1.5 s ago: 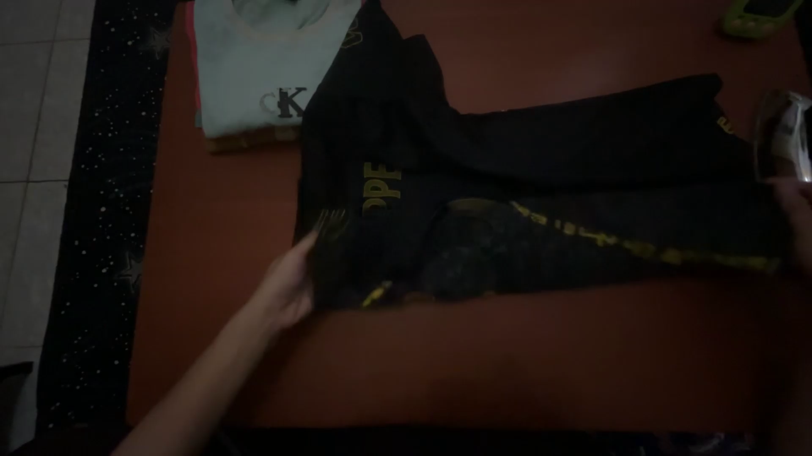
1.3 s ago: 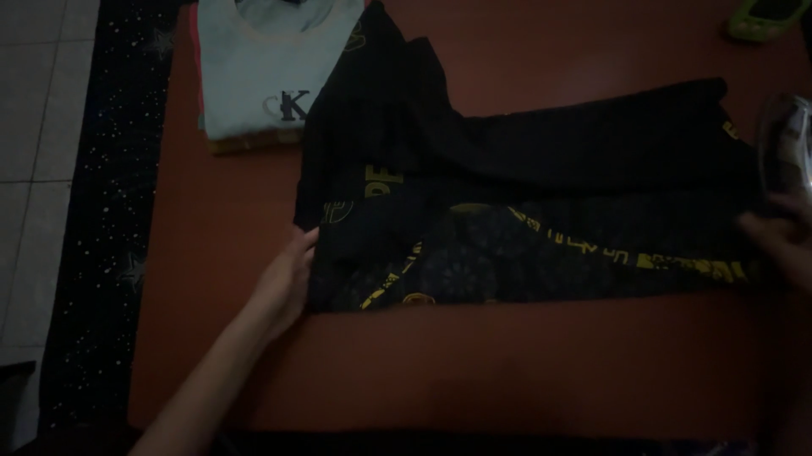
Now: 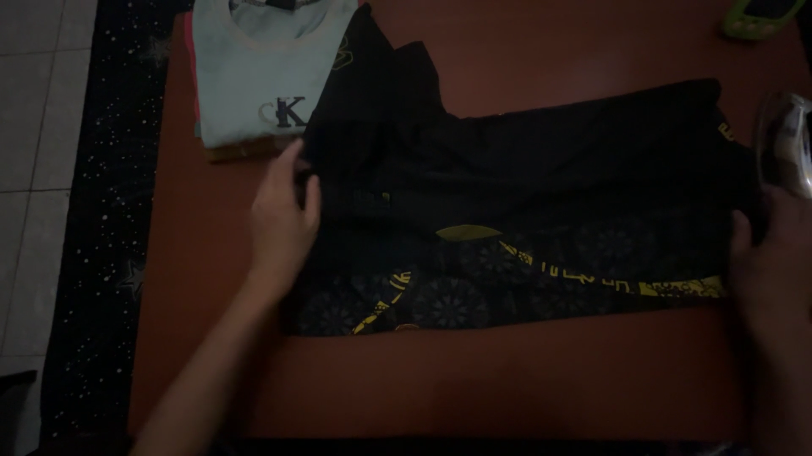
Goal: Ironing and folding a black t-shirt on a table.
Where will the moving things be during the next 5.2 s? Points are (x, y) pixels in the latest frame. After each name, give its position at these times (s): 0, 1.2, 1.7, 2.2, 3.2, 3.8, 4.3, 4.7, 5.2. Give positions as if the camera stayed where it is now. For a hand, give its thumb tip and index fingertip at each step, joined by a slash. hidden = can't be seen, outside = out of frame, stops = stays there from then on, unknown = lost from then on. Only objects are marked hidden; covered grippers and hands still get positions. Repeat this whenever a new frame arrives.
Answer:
black and silver clothes iron: (787, 147) (787, 147) (787, 147) (754, 203) hidden (374, 288) (409, 171) (351, 283) (380, 173)
left hand: (322, 185)/(317, 156) (693, 154)/(710, 121) (411, 248)/(421, 206) (412, 231)/(426, 220) (381, 309)/(339, 253) (330, 316)/(289, 276) (335, 318)/(288, 277) (333, 321)/(282, 281) (335, 322)/(282, 282)
right hand: (742, 213)/(767, 197) (694, 207)/(712, 209) unknown

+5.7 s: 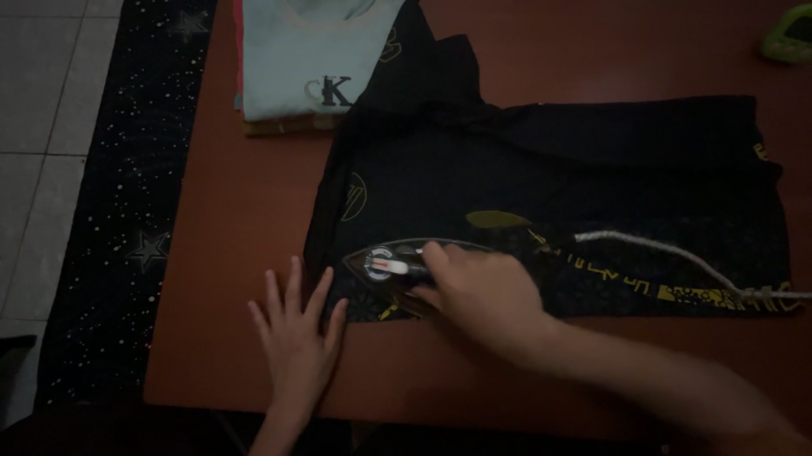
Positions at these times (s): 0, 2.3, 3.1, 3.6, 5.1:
black t-shirt with yellow print: (527, 203) (517, 213) (503, 257) (498, 306) (530, 228)
black and silver clothes iron: (431, 272) (803, 195) stops
left hand: (345, 303)/(328, 269) (306, 304)/(289, 292) (300, 292)/(290, 300) (371, 242)/(361, 219) (376, 22)/outside
right hand: (424, 289)/(444, 264) (715, 250)/(726, 211) (747, 301)/(768, 299) (728, 411)/(733, 362) unknown

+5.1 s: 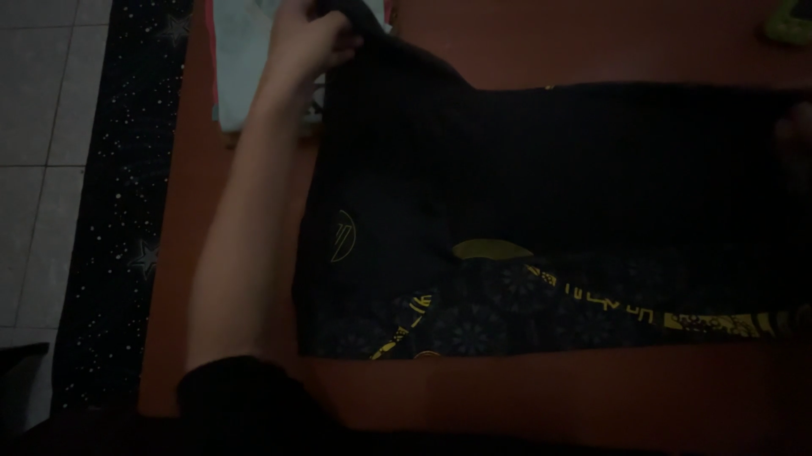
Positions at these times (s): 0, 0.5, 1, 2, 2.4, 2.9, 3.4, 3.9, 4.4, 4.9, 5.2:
black t-shirt with yellow print: (520, 222) (525, 272) (527, 205) (523, 253) (514, 228) (504, 266) (502, 288) (501, 289) (520, 249) (523, 207) (517, 202)
left hand: (342, 13)/outside (311, 187)/(309, 174) (359, 59)/(355, 51) (335, 243)/(342, 228) (436, 310)/(448, 272) (383, 345)/(407, 317) (391, 369)/(405, 342) (407, 175)/(440, 149) (388, 96)/(386, 55) (349, 48)/(342, 19) (545, 294)/(574, 296)

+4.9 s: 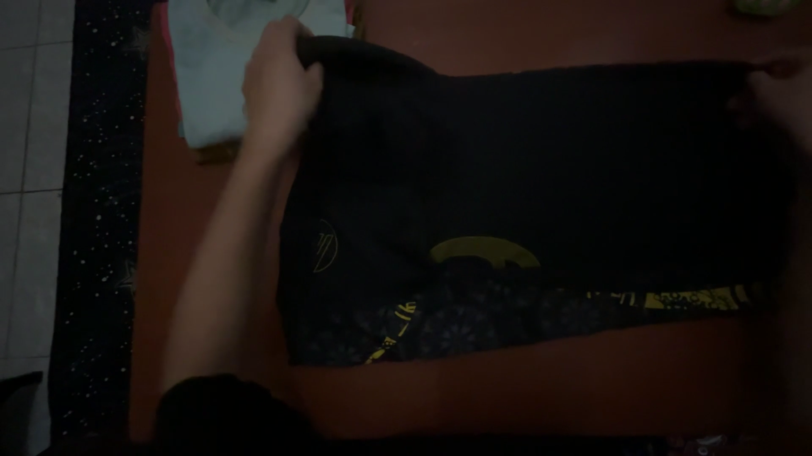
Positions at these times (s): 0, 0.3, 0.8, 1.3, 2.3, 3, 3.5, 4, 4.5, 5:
black t-shirt with yellow print: (514, 215) (508, 207) (505, 210) (483, 230) (495, 221) (492, 245) (491, 252) (489, 276) (499, 265) (509, 275)
left hand: (323, 67)/(314, 39) (541, 308)/(569, 309) (621, 282)/(652, 251) (582, 257)/(571, 248) (620, 257)/(642, 213) (410, 374)/(426, 317) (304, 351)/(311, 345) (335, 245)/(333, 225) (392, 71)/(388, 64) (321, 260)/(326, 254)
right hand: (761, 62)/(766, 56) (736, 81)/(745, 74) (743, 92)/(755, 67) (633, 294)/(640, 277) (664, 239)/(667, 211) (686, 310)/(724, 257) (762, 286)/(759, 250) (756, 236)/(778, 209) (691, 140)/(704, 126) unknown

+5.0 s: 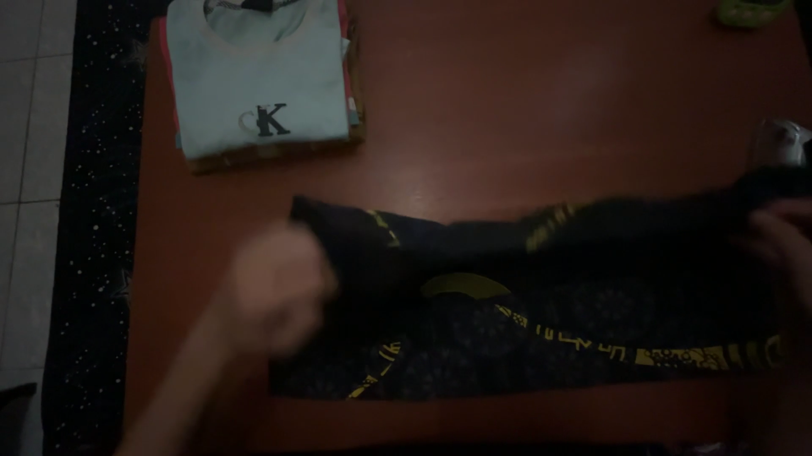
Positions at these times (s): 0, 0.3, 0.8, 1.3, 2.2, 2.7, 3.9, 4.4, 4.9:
black t-shirt with yellow print: (507, 298) (507, 310) (505, 303) (508, 240) (505, 235) (504, 230) (494, 240) (490, 244) (501, 243)
left hand: (313, 286)/(318, 281) (364, 399)/(365, 383) (317, 210)/(296, 211) (371, 285)/(355, 262) (287, 175)/(268, 179) (285, 180)/(276, 200) (301, 219)/(259, 184) (314, 295)/(320, 276) (331, 289)/(344, 273)

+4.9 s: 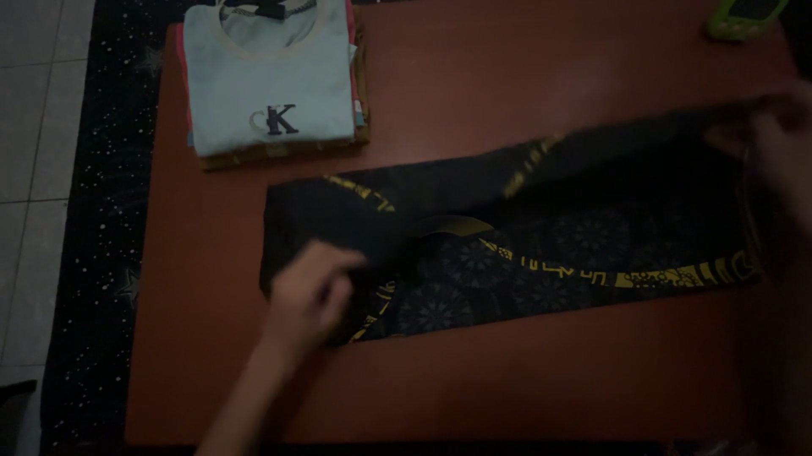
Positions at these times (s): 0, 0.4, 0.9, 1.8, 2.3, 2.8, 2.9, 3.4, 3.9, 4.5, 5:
black t-shirt with yellow print: (501, 228) (506, 244) (497, 241) (488, 242) (477, 259) (474, 250) (471, 249) (480, 250) (480, 261) (476, 253) (477, 251)
left hand: (341, 271)/(354, 255) (478, 326)/(473, 312) (634, 221)/(656, 200) (666, 235)/(670, 201) (622, 309)/(644, 257) (679, 164)/(680, 156) (695, 122)/(697, 111) (721, 190)/(742, 172) (522, 232)/(529, 210) (352, 241)/(329, 212) (312, 264)/(307, 255)
right hand: (756, 106)/(751, 102) (758, 188)/(754, 186) (769, 133)/(758, 137) (690, 203)/(724, 192) (688, 237)/(691, 230) (731, 251)/(716, 242) (697, 245)/(680, 227) (704, 196)/(710, 186) (706, 185)/(723, 158) (666, 189)/(680, 157) (672, 187)/(679, 166)

